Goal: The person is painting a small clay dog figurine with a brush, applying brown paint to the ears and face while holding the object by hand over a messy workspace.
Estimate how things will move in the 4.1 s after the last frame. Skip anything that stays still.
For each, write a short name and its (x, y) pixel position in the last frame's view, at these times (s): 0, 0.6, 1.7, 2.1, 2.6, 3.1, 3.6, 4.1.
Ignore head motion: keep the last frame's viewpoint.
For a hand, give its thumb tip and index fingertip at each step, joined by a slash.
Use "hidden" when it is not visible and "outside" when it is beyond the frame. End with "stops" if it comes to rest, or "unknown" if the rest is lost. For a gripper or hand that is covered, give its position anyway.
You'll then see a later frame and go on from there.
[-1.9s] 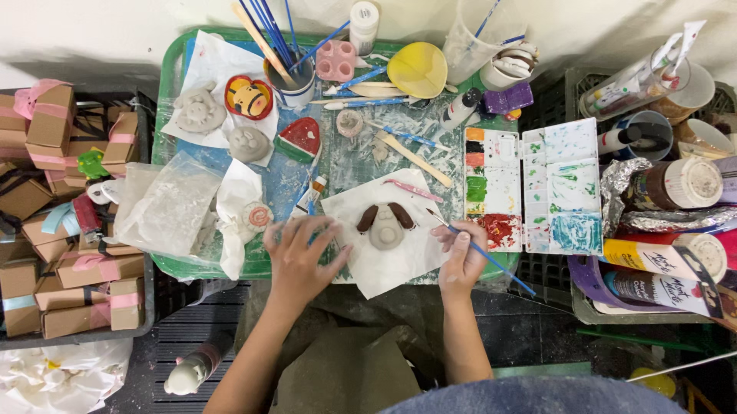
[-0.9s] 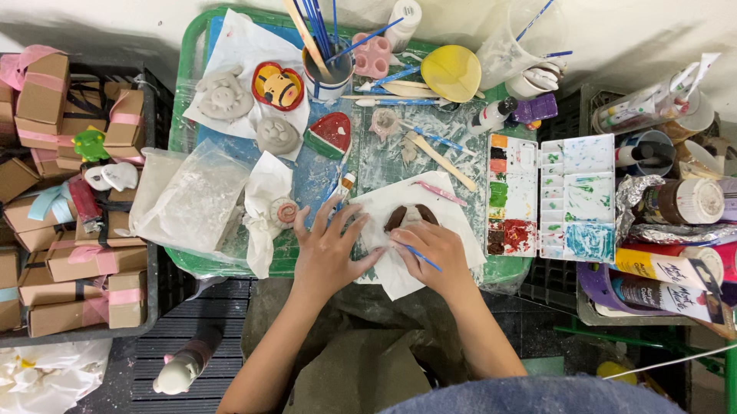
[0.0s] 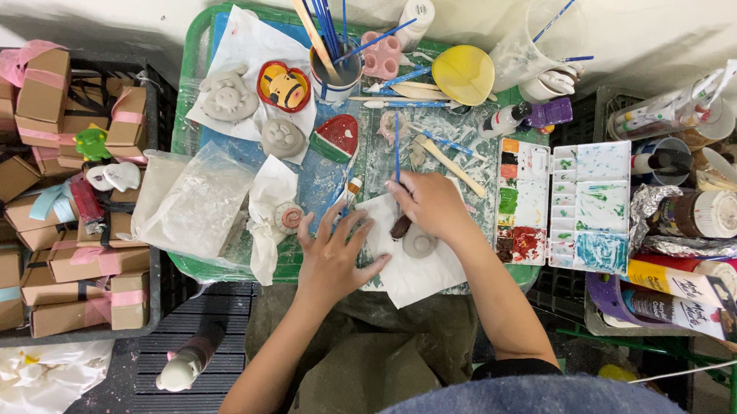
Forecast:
thin blue paintbrush: (397, 161) (590, 247) (491, 206) (399, 167) (418, 158) (428, 152) (432, 157) (447, 161)
right hand: (388, 185)/(393, 188) (556, 239)/(552, 239) (463, 214)/(460, 212) (390, 190)/(388, 191) (407, 168)/(407, 173) (413, 170)/(412, 172) (416, 175)/(414, 178) (425, 173)/(424, 178)

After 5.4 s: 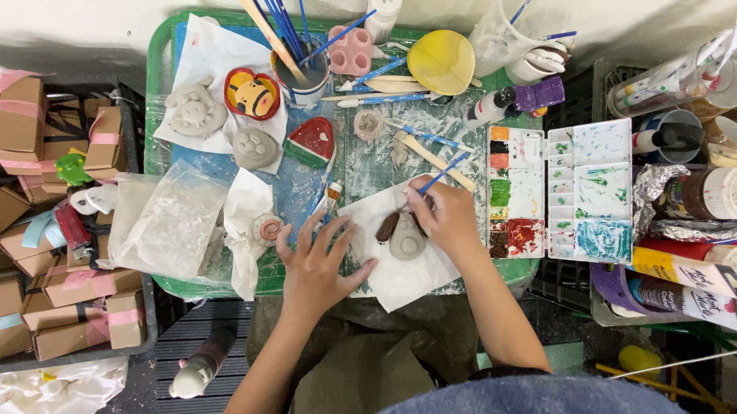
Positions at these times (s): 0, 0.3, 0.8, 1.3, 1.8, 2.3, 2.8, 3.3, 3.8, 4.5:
thin blue paintbrush: (435, 181) (446, 182) (438, 191) (442, 189) (440, 189) (393, 217) (351, 200) (344, 197) (347, 172) (464, 233)
right hand: (412, 190)/(414, 191) (424, 185)/(419, 189) (416, 194)/(412, 197) (415, 196)/(410, 203) (421, 190)/(415, 196) (380, 228)/(382, 222) (354, 220)/(356, 211) (348, 215)/(351, 208) (352, 198)/(360, 196) (413, 230)/(417, 228)

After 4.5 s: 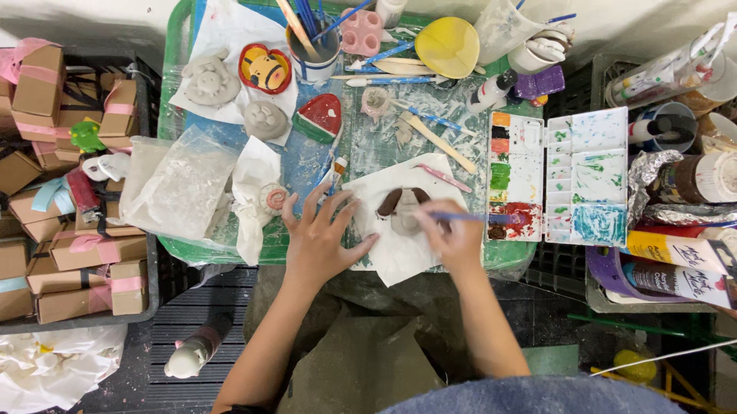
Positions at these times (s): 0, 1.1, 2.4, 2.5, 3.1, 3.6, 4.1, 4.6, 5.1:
thin blue paintbrush: (464, 216) (498, 262) (431, 259) (424, 255) (424, 255) (499, 253) (442, 224) (460, 202) (457, 196)
right hand: (414, 212)/(418, 210) (454, 235)/(453, 234) (409, 246)/(408, 241) (402, 241)/(403, 233) (403, 238)/(404, 232) (466, 231)/(465, 226) (412, 220)/(413, 218) (435, 198)/(426, 196) (431, 196)/(424, 197)

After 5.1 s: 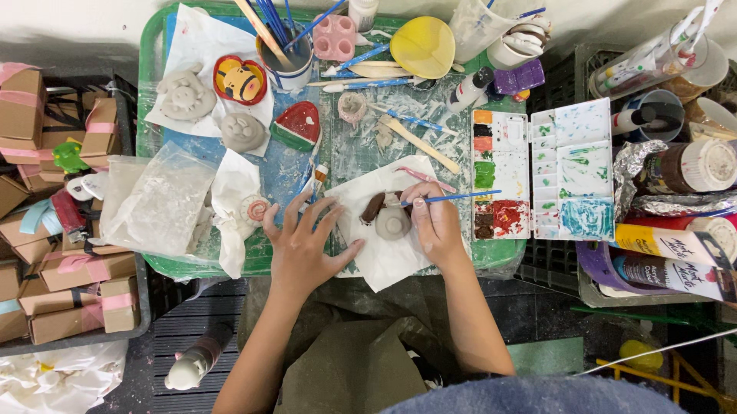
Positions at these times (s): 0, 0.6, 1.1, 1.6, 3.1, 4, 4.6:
thin blue paintbrush: (443, 198) (441, 199) (500, 226) (470, 220) (421, 258) (435, 253) (506, 245)
clay dog figurine with brown ears: (390, 216) (390, 216) (390, 216) (390, 216) (394, 221) (410, 211) (474, 186)
left hand: (359, 240)/(338, 215) (359, 240)/(338, 214) (359, 240)/(338, 215) (344, 232)/(332, 221) (345, 252)/(345, 246) (365, 251)/(360, 242) (372, 254)/(366, 236)
right hand: (417, 199)/(410, 201) (417, 198)/(410, 199) (477, 210)/(476, 204) (445, 210)/(445, 207) (375, 251)/(420, 242) (419, 227)/(437, 243) (484, 203)/(511, 219)

